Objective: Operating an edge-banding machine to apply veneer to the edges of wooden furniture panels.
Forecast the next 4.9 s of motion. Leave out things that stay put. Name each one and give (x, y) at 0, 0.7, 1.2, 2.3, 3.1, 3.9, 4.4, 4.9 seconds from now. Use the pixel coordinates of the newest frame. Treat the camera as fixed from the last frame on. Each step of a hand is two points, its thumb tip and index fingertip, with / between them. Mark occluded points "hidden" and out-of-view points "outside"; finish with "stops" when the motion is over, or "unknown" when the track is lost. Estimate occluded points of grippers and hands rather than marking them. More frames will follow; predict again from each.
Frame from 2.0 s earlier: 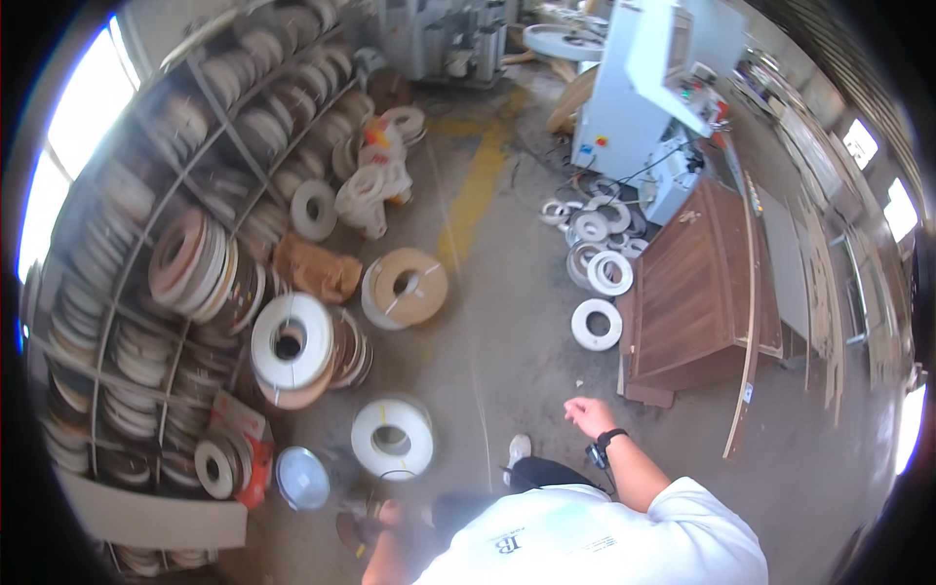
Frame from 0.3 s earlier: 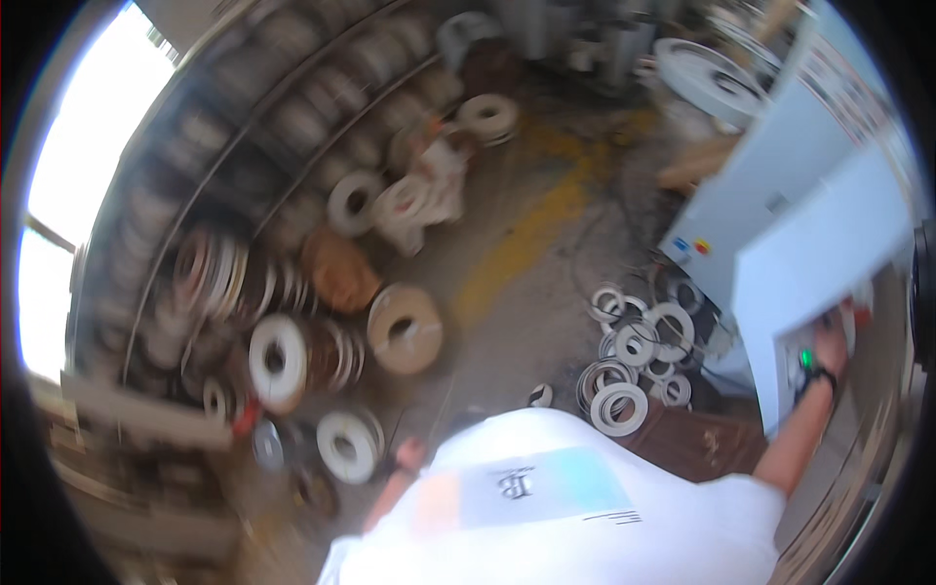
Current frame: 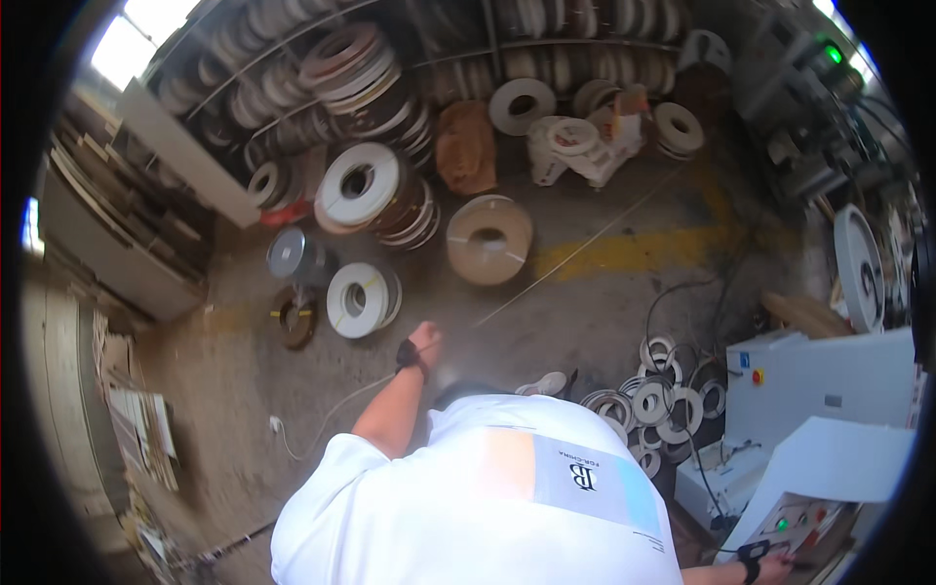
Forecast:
brown edge-banding roll: (294, 317) (294, 317) (294, 317) (294, 317) (294, 317) (294, 317) (288, 323) (274, 323)
black-handled knife: (775, 548) (297, 346) (262, 358) (316, 314) (309, 324) (296, 315) (322, 325) (318, 331)
yellow binding strap: (304, 313) (304, 313) (304, 313) (304, 313) (304, 313) (304, 313) (304, 313) (287, 333)
left hand: (429, 329)/(425, 322) (310, 341)/(323, 338) (265, 358)/(269, 361) (309, 322)/(310, 327) (310, 325)/(311, 330) (288, 332)/(292, 320) (317, 322)/(302, 321) (292, 335)/(286, 332)
right hand: (786, 546)/(785, 547) (310, 353)/(303, 340) (284, 348)/(287, 343) (257, 367)/(257, 362) (258, 365)/(257, 360) (295, 321)/(299, 327) (320, 332)/(319, 339) (315, 336)/(313, 345)

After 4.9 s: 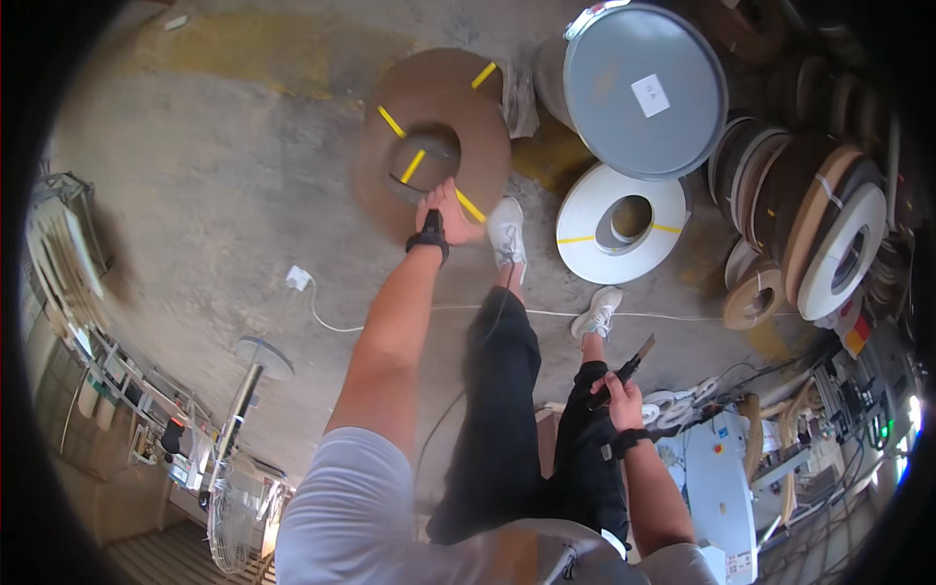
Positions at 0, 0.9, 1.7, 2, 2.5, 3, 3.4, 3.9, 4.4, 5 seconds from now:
brown edge-banding roll: (431, 151) (562, 334) hidden hidden (811, 417) (831, 400) (844, 449) (838, 459) (830, 459) (821, 468)
black-handled knife: (624, 369) (672, 503) (670, 566) (676, 566) hidden hidden hidden hidden hidden hidden
yellow binding strap: (469, 206) hidden hidden hidden hidden hidden (844, 449) (850, 454) (845, 451) (833, 461)
yellow binding strap: (392, 121) hidden hidden hidden hidden hidden (841, 441) (821, 469) (813, 471) (807, 475)
left hand: (481, 218)/(452, 181) (531, 421)/(511, 386) (771, 425)/(762, 411) (787, 432)/(780, 421) (808, 419)/(800, 415) (828, 403)/(823, 403) (842, 451)/(842, 442) (851, 471)/(846, 466) (850, 456)/(844, 457) (834, 459)/(829, 457)
right hand: (612, 368)/(600, 382) (665, 507)/(661, 502) (670, 565)/(666, 564) (675, 566)/(670, 566) (667, 549)/(662, 553) (674, 525)/(671, 522) (771, 474)/(770, 471) (815, 455)/(817, 447) (809, 463)/(809, 456) (787, 475)/(783, 474)

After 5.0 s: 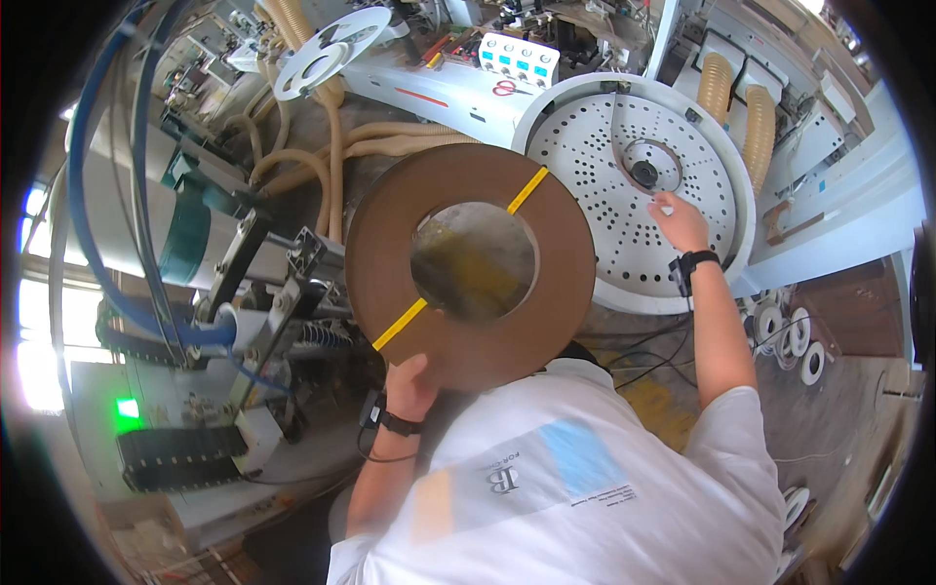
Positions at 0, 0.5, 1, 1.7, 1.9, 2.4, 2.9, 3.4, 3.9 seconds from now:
brown edge-banding roll: (472, 263) (495, 166) (638, 195) (656, 196) stops
curled brown edge-band remnant: (648, 167) (675, 148) (663, 146) (653, 225) (673, 209) (658, 117) (620, 108) (619, 83) outside
yellow binding strap: (399, 323) (423, 193) (584, 176) (602, 166) stops
yellow binding strap: (526, 190) (545, 134) (703, 199) stops
left hand: (424, 356)/(428, 316) (433, 216)/(449, 207) (582, 194)/(592, 200) (613, 129)/(625, 123) (636, 125)/(641, 121) (574, 52)/(576, 47) (548, 79)/(561, 83) (568, 66)/(566, 78) outside
right hand: (649, 205)/(654, 201) (676, 178)/(682, 176) (663, 172)/(671, 169) (670, 337)/(692, 339) (698, 508)/(700, 505) (714, 393)/(689, 361) (587, 117)/(571, 117) (559, 103)/(564, 101) (545, 118)/(552, 122)

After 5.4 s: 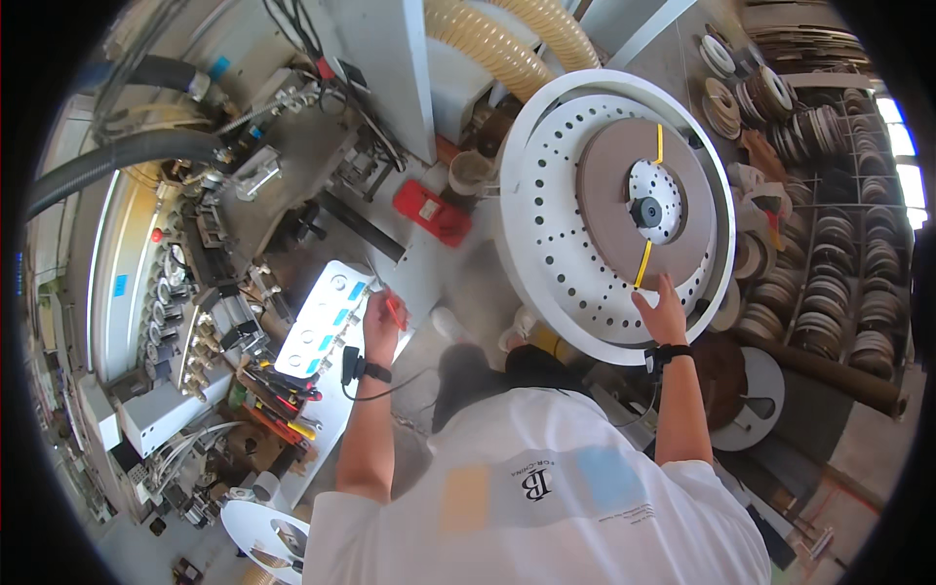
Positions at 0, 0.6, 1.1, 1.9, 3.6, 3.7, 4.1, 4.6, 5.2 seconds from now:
brown edge-banding roll: (648, 203) (631, 191) (620, 195) (632, 192) (595, 205) (595, 205) (595, 205) (633, 189) (623, 193)
red-handled scissors: (392, 306) (579, 203) (555, 169) (640, 263) (369, 345) (375, 320) (368, 327) (358, 336) (358, 336)
yellow binding strap: (643, 263) (643, 263) (643, 263) (677, 252) (717, 161) (665, 179) (385, 300) (41, 317) hidden
yellow binding strap: (660, 142) (660, 142) (660, 142) (660, 142) (691, 130) (649, 161) (387, 296) (41, 317) hidden
left hand: (399, 306)/(394, 296) (571, 203)/(542, 209) (558, 170)/(521, 182) (646, 263)/(610, 272) (367, 344)/(364, 342) (368, 323)/(364, 316) (407, 345)/(402, 323) (72, 386)/(50, 395) (275, 297)/(270, 283)
right hand: (634, 292)/(657, 269) (636, 290)/(656, 259) (631, 296)/(658, 260) (651, 286)/(656, 268) (708, 167)/(703, 160) (656, 201)/(657, 192) (419, 305)/(411, 310) (581, 228)/(610, 217) (613, 237)/(641, 233)

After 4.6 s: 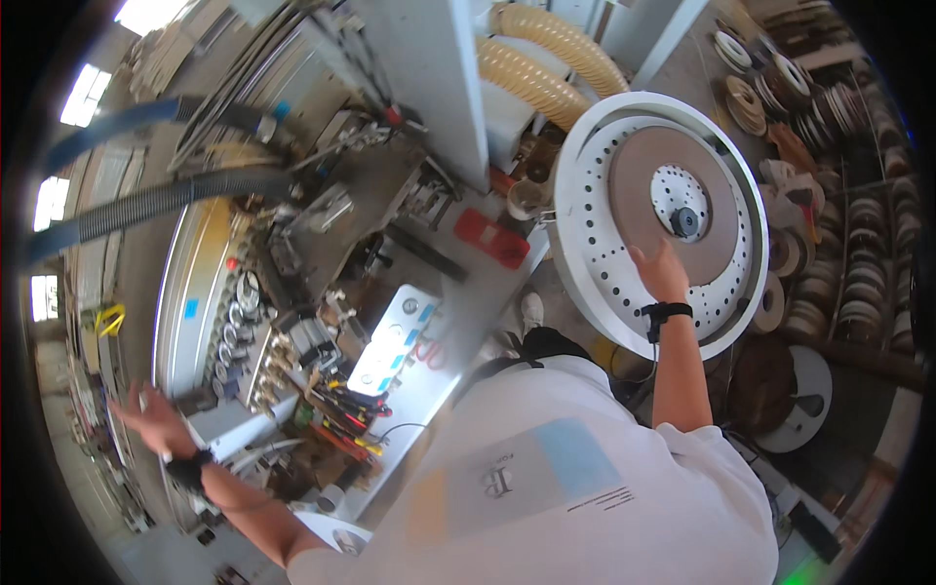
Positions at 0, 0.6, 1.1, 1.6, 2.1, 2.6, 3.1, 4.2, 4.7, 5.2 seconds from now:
brown edge-banding roll: (674, 205) (667, 209) (640, 221) (642, 224) (661, 226) (706, 247) (685, 234) (669, 247) (660, 228) (660, 233)
red-handled scissors: (430, 351) (430, 351) (430, 351) (442, 349) (512, 335) (646, 299) (554, 321) hidden (447, 331) (447, 331)
short brown edge-band offcut: hidden hidden hidden hidden hidden hidden hidden (574, 225) (131, 391) hidden
left hand: (141, 385)/(113, 391) (363, 311)/(358, 299) (428, 350)/(427, 353) (436, 346)/(436, 344) (519, 336)/(522, 329) (652, 302)/(641, 302) (566, 334)/(555, 335) (559, 278)/(549, 255) (169, 460)/(164, 450) (256, 361)/(249, 351)
right hand: (632, 243)/(657, 232) (661, 250)/(686, 244) (617, 265)/(626, 251) (631, 282)/(637, 270) (662, 271)/(658, 269) (695, 282)/(686, 280) (648, 300)/(649, 283) (590, 330)/(591, 322) (658, 312)/(661, 302) (635, 288)/(631, 286)

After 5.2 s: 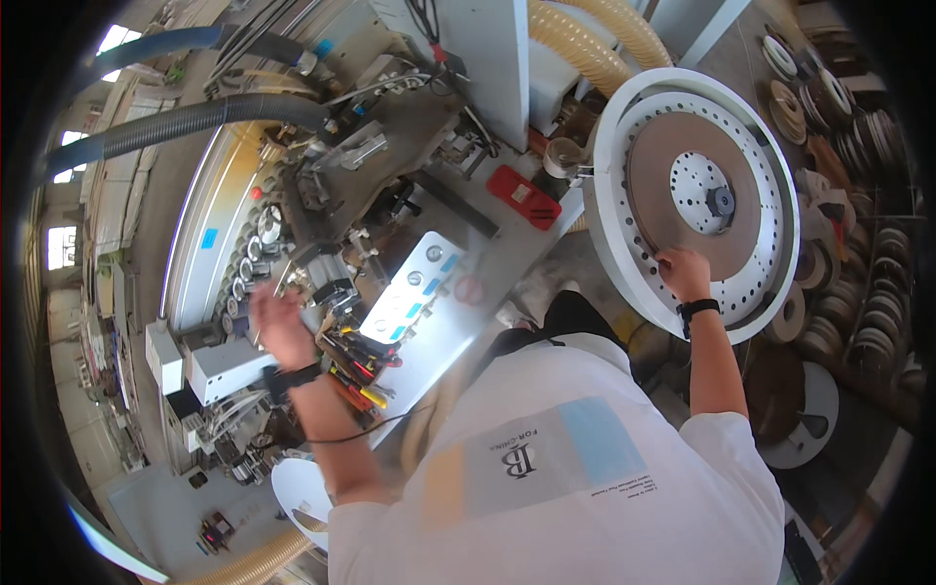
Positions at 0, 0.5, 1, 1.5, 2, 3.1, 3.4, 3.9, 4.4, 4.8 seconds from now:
brown edge-banding roll: (696, 199) (709, 171) (730, 162) (739, 170) (731, 168) (612, 177) (612, 177) (612, 177) hidden hidden
left hand: (269, 291)/(263, 280) (451, 216)/(448, 201) (493, 222)/(490, 210) (551, 193)/(548, 182) (552, 183)/(550, 179) (359, 227)/(339, 214) (340, 262)/(317, 246) (348, 260)/(324, 245) (351, 261)/(329, 245) (353, 260)/(333, 243)
right hand: (665, 259)/(661, 256) (657, 232)/(655, 224) (660, 219)/(656, 217) (643, 213)/(626, 200) (612, 180)/(616, 173) (488, 153)/(485, 149) (455, 143)/(454, 138) (411, 128)/(411, 122) (417, 126)/(416, 116) (431, 122)/(430, 114)

